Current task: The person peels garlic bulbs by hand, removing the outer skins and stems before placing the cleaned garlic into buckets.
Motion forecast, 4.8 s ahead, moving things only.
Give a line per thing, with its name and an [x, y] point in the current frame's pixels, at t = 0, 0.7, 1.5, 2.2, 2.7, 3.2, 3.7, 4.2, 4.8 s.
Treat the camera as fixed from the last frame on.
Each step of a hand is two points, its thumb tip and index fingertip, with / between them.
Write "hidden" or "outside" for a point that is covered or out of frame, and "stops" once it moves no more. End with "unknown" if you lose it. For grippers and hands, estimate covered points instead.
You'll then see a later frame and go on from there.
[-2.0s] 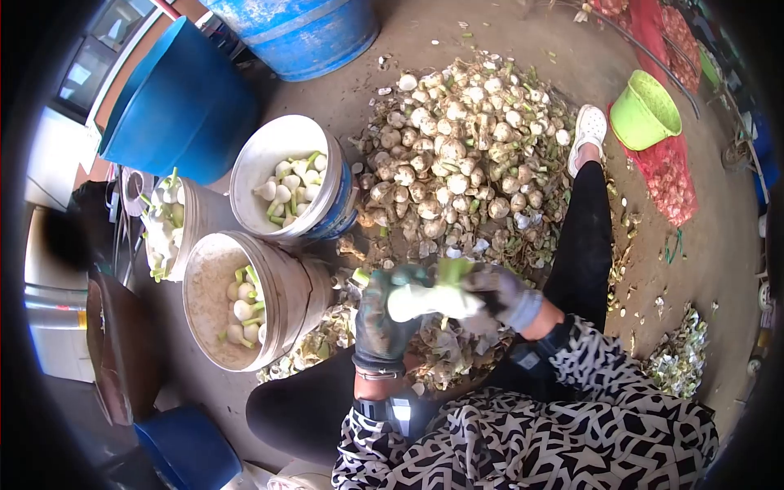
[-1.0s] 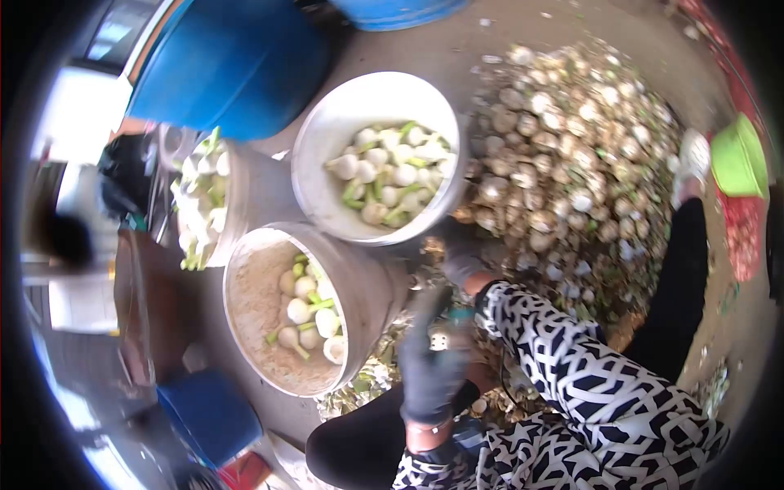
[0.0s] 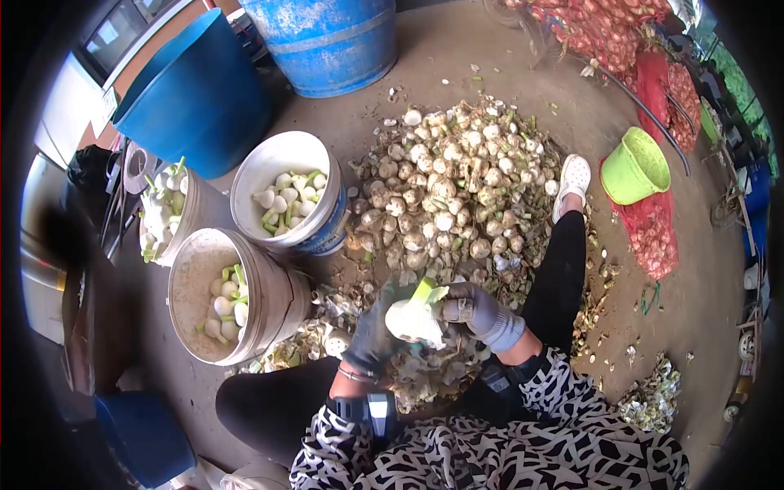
garlic bulb: [408, 318] [381, 328] [253, 274] hidden hidden hidden hidden hidden hidden
garlic bulb: hidden hidden [446, 219] [411, 295] [411, 325] [399, 319] [368, 301] [250, 272] hidden
garlic bulb: hidden hidden hidden hidden hidden hidden hidden [480, 248] [420, 297]
left hand: [414, 310]/[403, 287] [351, 300]/[388, 303] [312, 272]/[343, 259] [426, 311]/[398, 274] [414, 315]/[402, 291] [379, 299]/[393, 295] [342, 288]/[357, 279] [307, 274]/[334, 257] [426, 304]/[413, 280]
right hand: [437, 304]/[427, 309] [487, 314]/[463, 321] [450, 237]/[452, 215] [425, 291]/[428, 273] [433, 333]/[433, 345] [438, 309]/[431, 328] [554, 432]/[516, 411] [479, 257]/[487, 243] [437, 307]/[435, 283]

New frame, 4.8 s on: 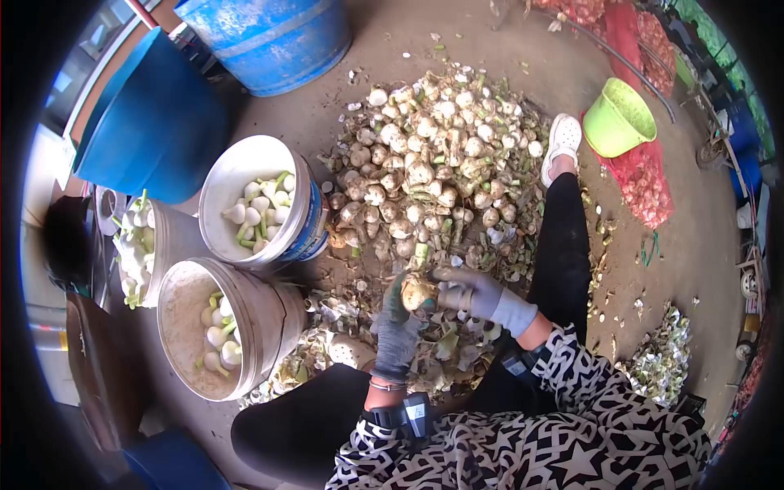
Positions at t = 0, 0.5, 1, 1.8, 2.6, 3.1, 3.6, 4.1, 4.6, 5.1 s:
garlic bulb: [418, 292] [419, 302] [409, 307] [336, 302] [217, 329] [212, 307] stops
garlic bulb: hidden hidden hidden hidden hidden [425, 273] [427, 325] [387, 330] [375, 346] [387, 359]
left hand: [427, 303]/[408, 277] [382, 324]/[416, 284] [381, 308]/[393, 289] [312, 306]/[324, 284] [283, 294]/[308, 271] [443, 289]/[404, 256] [434, 316]/[415, 289] [354, 306]/[378, 307] [337, 319]/[374, 305] [351, 333]/[403, 329]
right hand: [439, 302]/[432, 275] [454, 304]/[446, 309] [440, 296]/[429, 312] [467, 370]/[468, 338] [450, 237]/[455, 228] [442, 251]/[436, 251] [451, 326]/[449, 331] [496, 291]/[489, 310] [451, 364]/[447, 352] [418, 353]/[416, 366]

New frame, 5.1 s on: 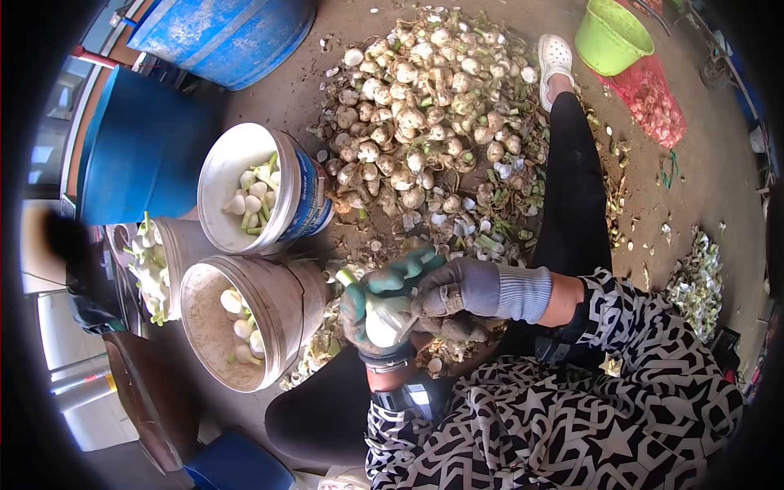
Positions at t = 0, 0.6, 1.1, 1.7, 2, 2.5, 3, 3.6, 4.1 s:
garlic bulb: [387, 321] [390, 331] [393, 347] [408, 367] [424, 380] [438, 348] [430, 307] [418, 315] [394, 325]
left hand: [344, 299]/[395, 285] [350, 313]/[410, 288] [364, 325]/[432, 298] [410, 379]/[472, 318] [452, 420]/[496, 339] [521, 388]/[499, 330] [455, 336]/[430, 289] [396, 333]/[400, 288] [351, 344]/[382, 296]
right hand: [421, 309]/[423, 324] [429, 323]/[436, 341] [432, 341]/[436, 352] [481, 379]/[483, 392] [521, 383]/[514, 401] [577, 330]/[572, 338] [471, 353]/[486, 320] [459, 323]/[477, 304] [460, 305]/[464, 306]

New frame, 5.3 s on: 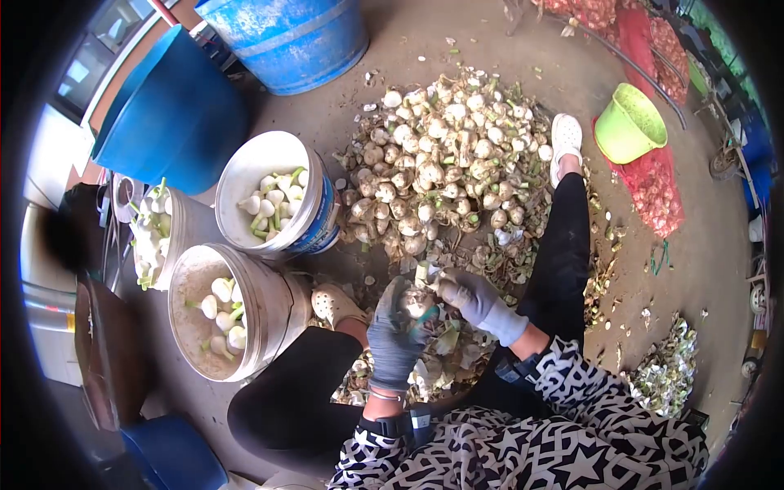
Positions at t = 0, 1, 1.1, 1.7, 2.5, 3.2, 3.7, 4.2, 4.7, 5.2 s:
garlic bulb: [416, 300] [435, 323] [437, 324] [421, 350] [419, 342] [423, 315] [390, 321] [404, 330] [371, 299] [261, 196]
left hand: [434, 316]/[402, 281] [410, 324]/[415, 284] [410, 326]/[414, 285] [402, 307]/[412, 303] [436, 335]/[413, 312] [430, 332]/[422, 305] [355, 301]/[385, 291] [371, 312]/[402, 296] [337, 294]/[358, 271] [279, 250]/[303, 236]
right hand: [438, 289]/[430, 291] [444, 315]/[442, 307] [438, 316]/[439, 308] [438, 343]/[427, 350] [436, 334]/[434, 329] [439, 323]/[435, 329] [496, 368]/[484, 364] [437, 320]/[447, 309] [417, 326]/[419, 318] [472, 241]/[475, 220]

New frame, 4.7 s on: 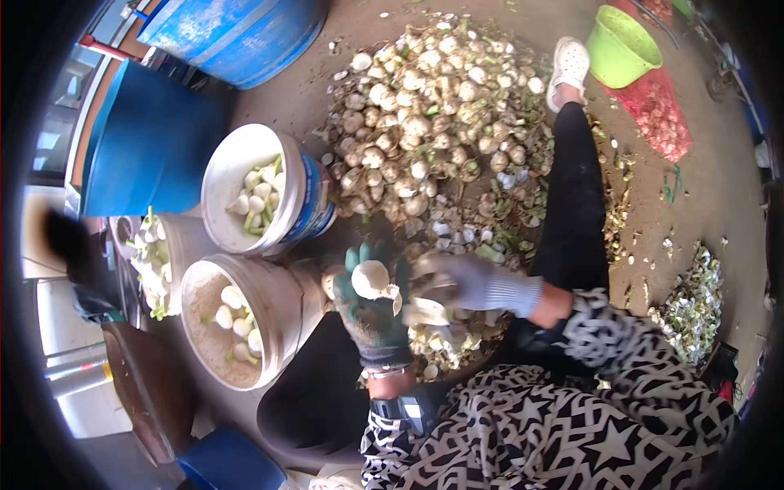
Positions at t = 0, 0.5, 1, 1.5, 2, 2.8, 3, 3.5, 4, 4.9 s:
garlic bulb: [370, 279] [235, 199] hidden hidden hidden hidden hidden hidden hidden hidden
garlic bulb: hidden [476, 169] [438, 230] [434, 236] [436, 259] [383, 286] [353, 282] [349, 291] [356, 283] [242, 327]
left hand: [332, 282]/[351, 252] [265, 250]/[288, 227] [460, 231]/[423, 192] [461, 246]/[443, 217] [441, 256]/[430, 228] [385, 271]/[390, 234] [327, 270]/[351, 241] [317, 279]/[341, 258] [380, 279]/[355, 252] [395, 264]/[386, 252]
right hand: [424, 301]/[425, 291] [473, 191]/[473, 168] [462, 181]/[457, 185] [480, 222]/[473, 222] [485, 221]/[465, 229] [433, 272]/[440, 258] [463, 287]/[471, 283] [472, 319]/[475, 329] [477, 274]/[475, 266] [418, 228]/[429, 204]

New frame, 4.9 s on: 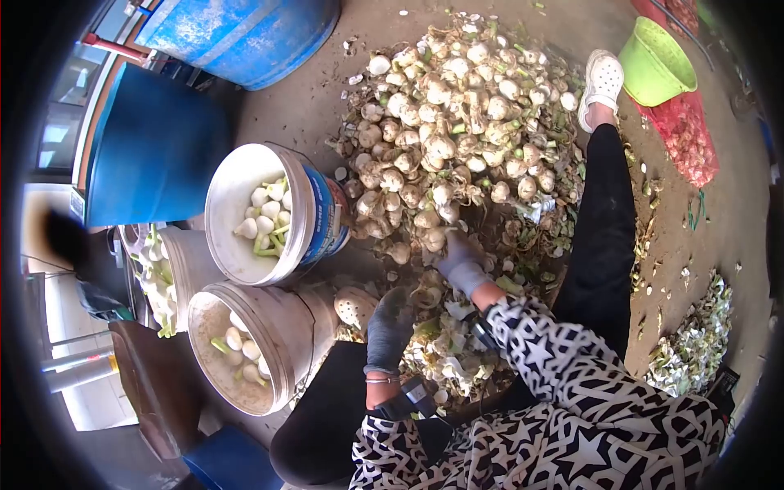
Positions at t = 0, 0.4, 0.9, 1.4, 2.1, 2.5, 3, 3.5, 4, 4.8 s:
garlic bulb: [434, 240] [419, 273] [434, 283] [433, 305] [366, 328] [359, 328] [240, 358] [254, 351] stops
garlic bulb: hidden hidden hidden [437, 236] [437, 236] [437, 236] [437, 236] [431, 250] [451, 360] [455, 412]
left hand: [412, 306]/[403, 291] [428, 294]/[397, 270] [455, 326]/[421, 293] [440, 345]/[439, 324] [332, 350]/[345, 327] [370, 346]/[369, 314] [235, 397]/[241, 347] [421, 294]/[398, 273] [463, 350]/[423, 304] [405, 356]/[429, 347]
right hand: [437, 259]/[450, 232] [423, 270]/[414, 260] [461, 298]/[460, 290] [469, 350]/[459, 355] [561, 419]/[544, 404] [437, 378]/[433, 374] [498, 297]/[498, 284] [433, 259]/[430, 233] [464, 306]/[458, 304] [536, 332]/[521, 352]

